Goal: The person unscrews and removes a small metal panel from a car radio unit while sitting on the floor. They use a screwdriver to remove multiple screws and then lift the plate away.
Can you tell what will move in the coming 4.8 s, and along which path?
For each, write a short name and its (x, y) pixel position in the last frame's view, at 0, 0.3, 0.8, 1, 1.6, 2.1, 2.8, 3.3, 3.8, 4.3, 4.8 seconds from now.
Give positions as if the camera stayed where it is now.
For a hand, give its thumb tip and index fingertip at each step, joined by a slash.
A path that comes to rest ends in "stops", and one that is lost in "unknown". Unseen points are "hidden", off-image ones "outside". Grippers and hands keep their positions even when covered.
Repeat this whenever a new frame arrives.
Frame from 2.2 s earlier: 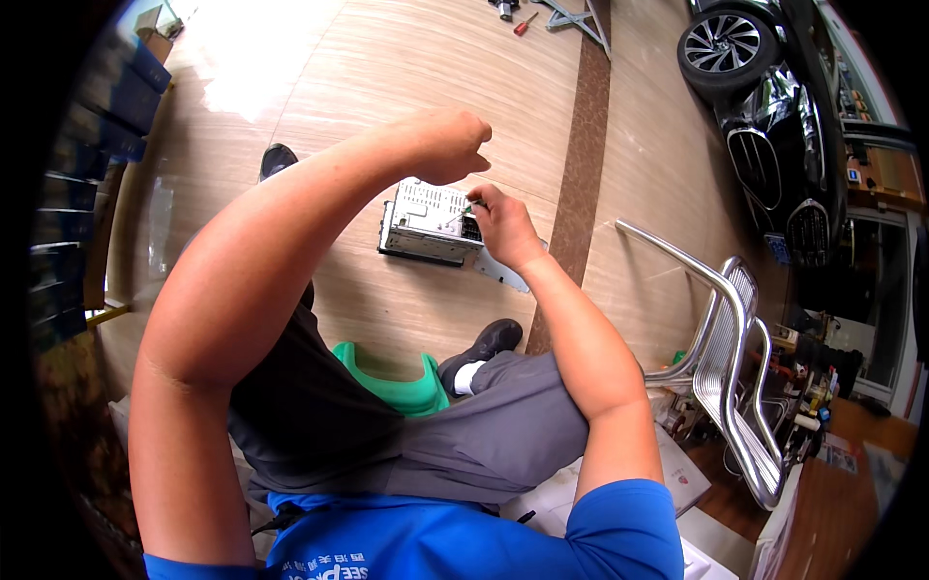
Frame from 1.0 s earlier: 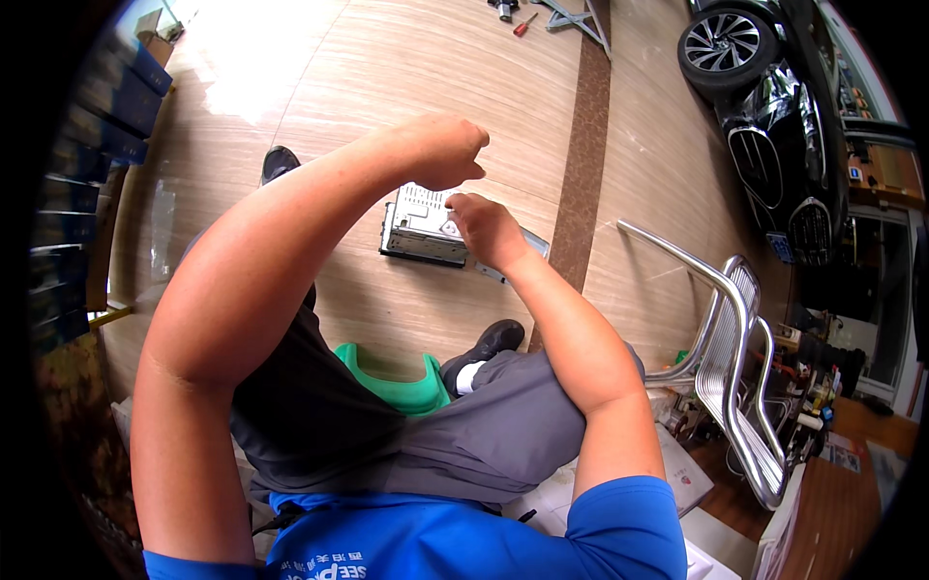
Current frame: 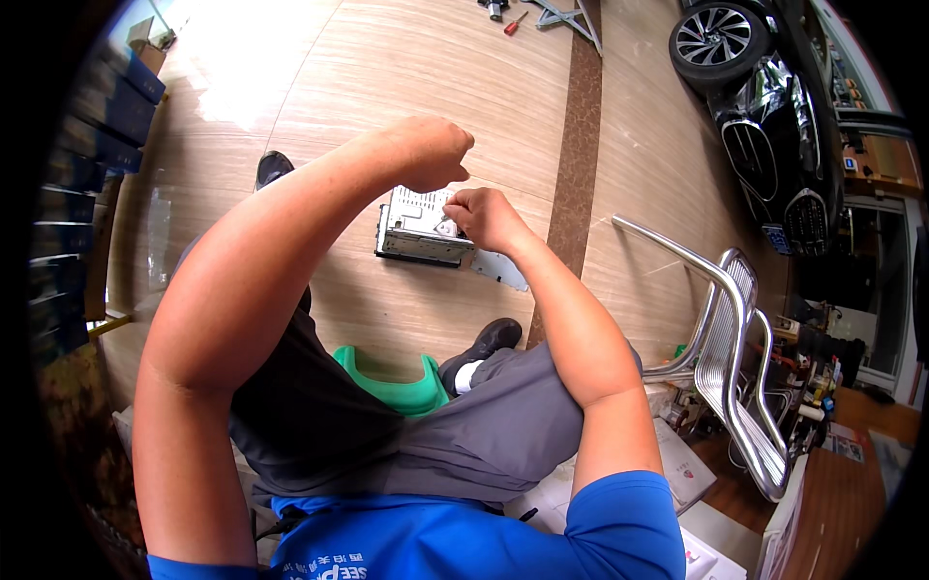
left hand: (456, 176)/(455, 151) (455, 176)/(453, 152) (453, 178)/(450, 153) (453, 177)/(448, 154) (451, 178)/(446, 156) stops

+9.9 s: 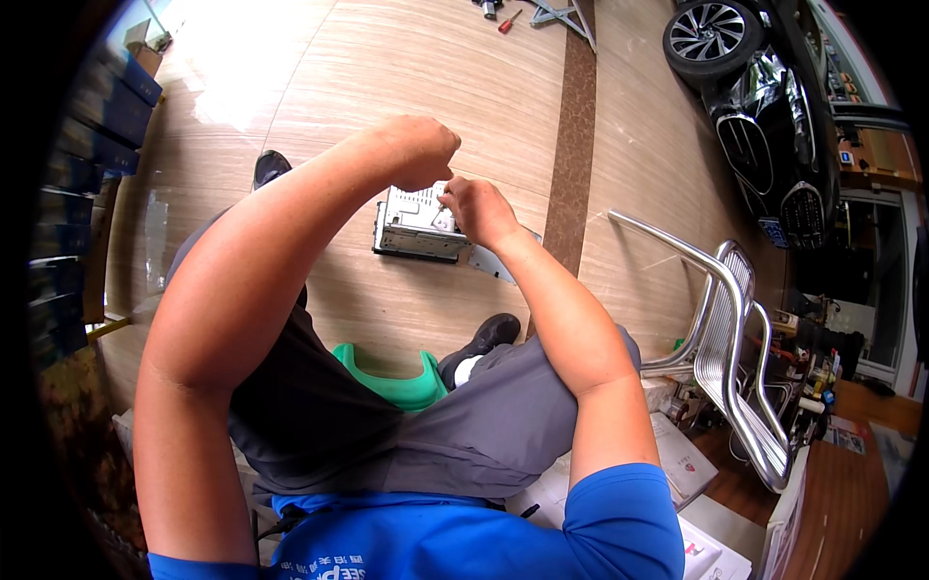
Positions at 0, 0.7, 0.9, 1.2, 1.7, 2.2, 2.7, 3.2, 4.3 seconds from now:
small green-handled screwdriver: (443, 207) (491, 140) (485, 144) (482, 173) (507, 176) (555, 193) (678, 388) (681, 408) (699, 415)
left hand: (441, 177)/(434, 156) (453, 146)/(445, 142) (455, 137)/(443, 136) (463, 158)/(447, 155) (452, 145)/(437, 140) (443, 165)/(445, 137) (424, 146)/(430, 117) (416, 147)/(426, 120) unknown
right hand: (444, 198)/(452, 195) (520, 137)/(509, 137) (507, 145)/(499, 143) (485, 181)/(478, 175) (513, 197)/(510, 191) (550, 217)/(548, 205) (620, 399)/(676, 361) (613, 412)/(676, 375) (645, 433)/(713, 414)

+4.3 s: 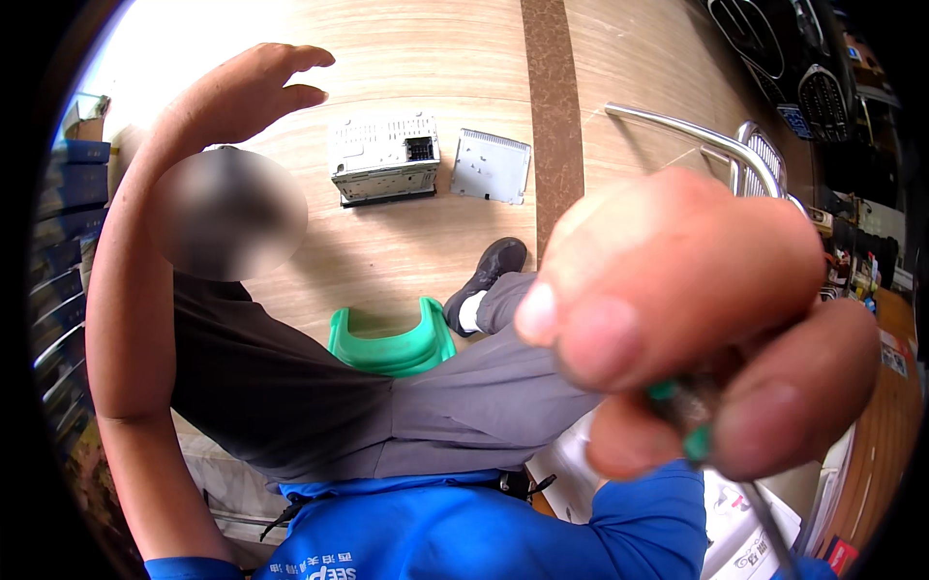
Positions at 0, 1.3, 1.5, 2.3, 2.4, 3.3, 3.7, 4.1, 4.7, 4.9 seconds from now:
small green-handled screwdriver: (711, 452) (693, 465) (712, 456) (457, 101) (453, 99) (531, 157) (496, 156) (486, 156) (468, 49) (446, 5)
right hand: (589, 468)/(740, 478) (564, 464)/(700, 481) (561, 480)/(705, 490) (468, 118)/(460, 97) (465, 113)/(460, 93) (527, 167)/(530, 164) (492, 167)/(495, 164) (488, 166)/(492, 164) (445, 51)/(445, 53) (408, 17)/(409, 17)

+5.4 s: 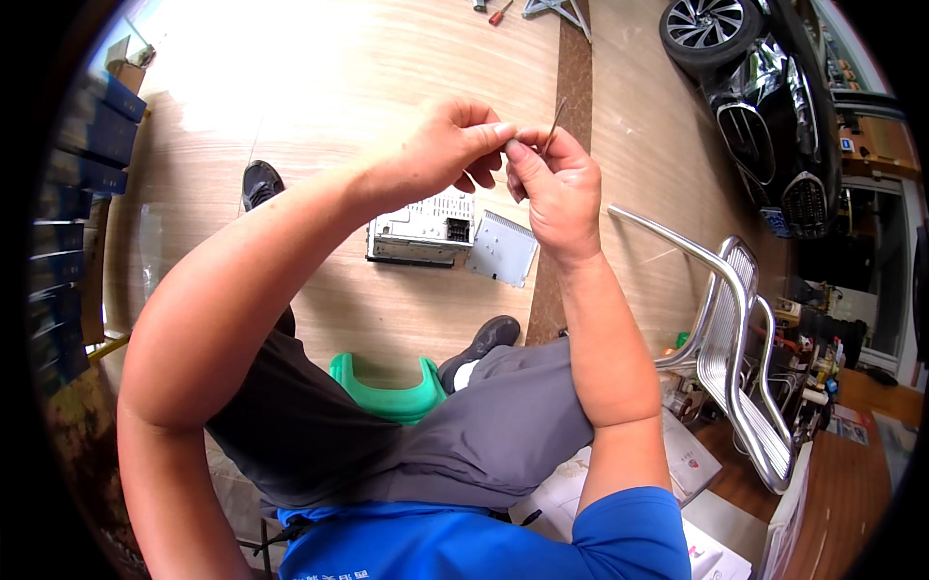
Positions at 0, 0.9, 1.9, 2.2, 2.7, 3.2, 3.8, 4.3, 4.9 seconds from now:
small green-handled screwdriver: (549, 138) (505, 149) (486, 207) (487, 208) (481, 208) (479, 207) (483, 211) (480, 208) (498, 186)
left hand: (514, 125)/(502, 153) (478, 127)/(466, 127) (472, 142)/(457, 134) (471, 145)/(455, 138) (470, 151)/(455, 140) (467, 153)/(454, 140) (470, 154)/(458, 139) (468, 157)/(456, 143) (444, 170)/(440, 146)
right hand: (510, 147)/(509, 141) (490, 166)/(490, 172) (479, 217)/(484, 216) (480, 216)/(484, 214) (482, 215)/(481, 210) (483, 215)/(485, 213) (487, 214)/(484, 211) (481, 215)/(484, 213) (509, 200)/(497, 183)

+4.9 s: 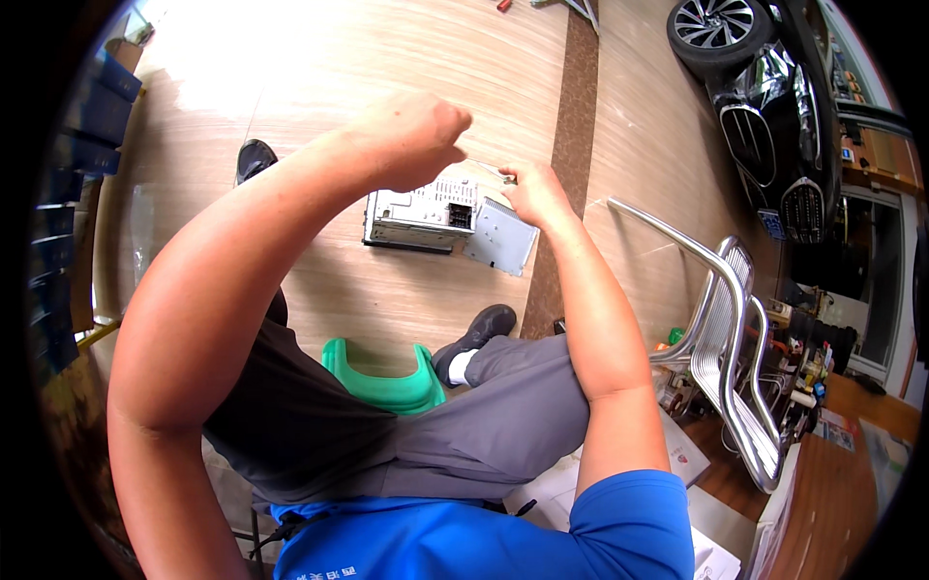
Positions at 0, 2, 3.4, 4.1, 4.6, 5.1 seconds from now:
small green-handled screwdriver: (502, 174) (486, 192) stops
right hand: (513, 189)/(502, 170) (493, 185)/(490, 177) stops

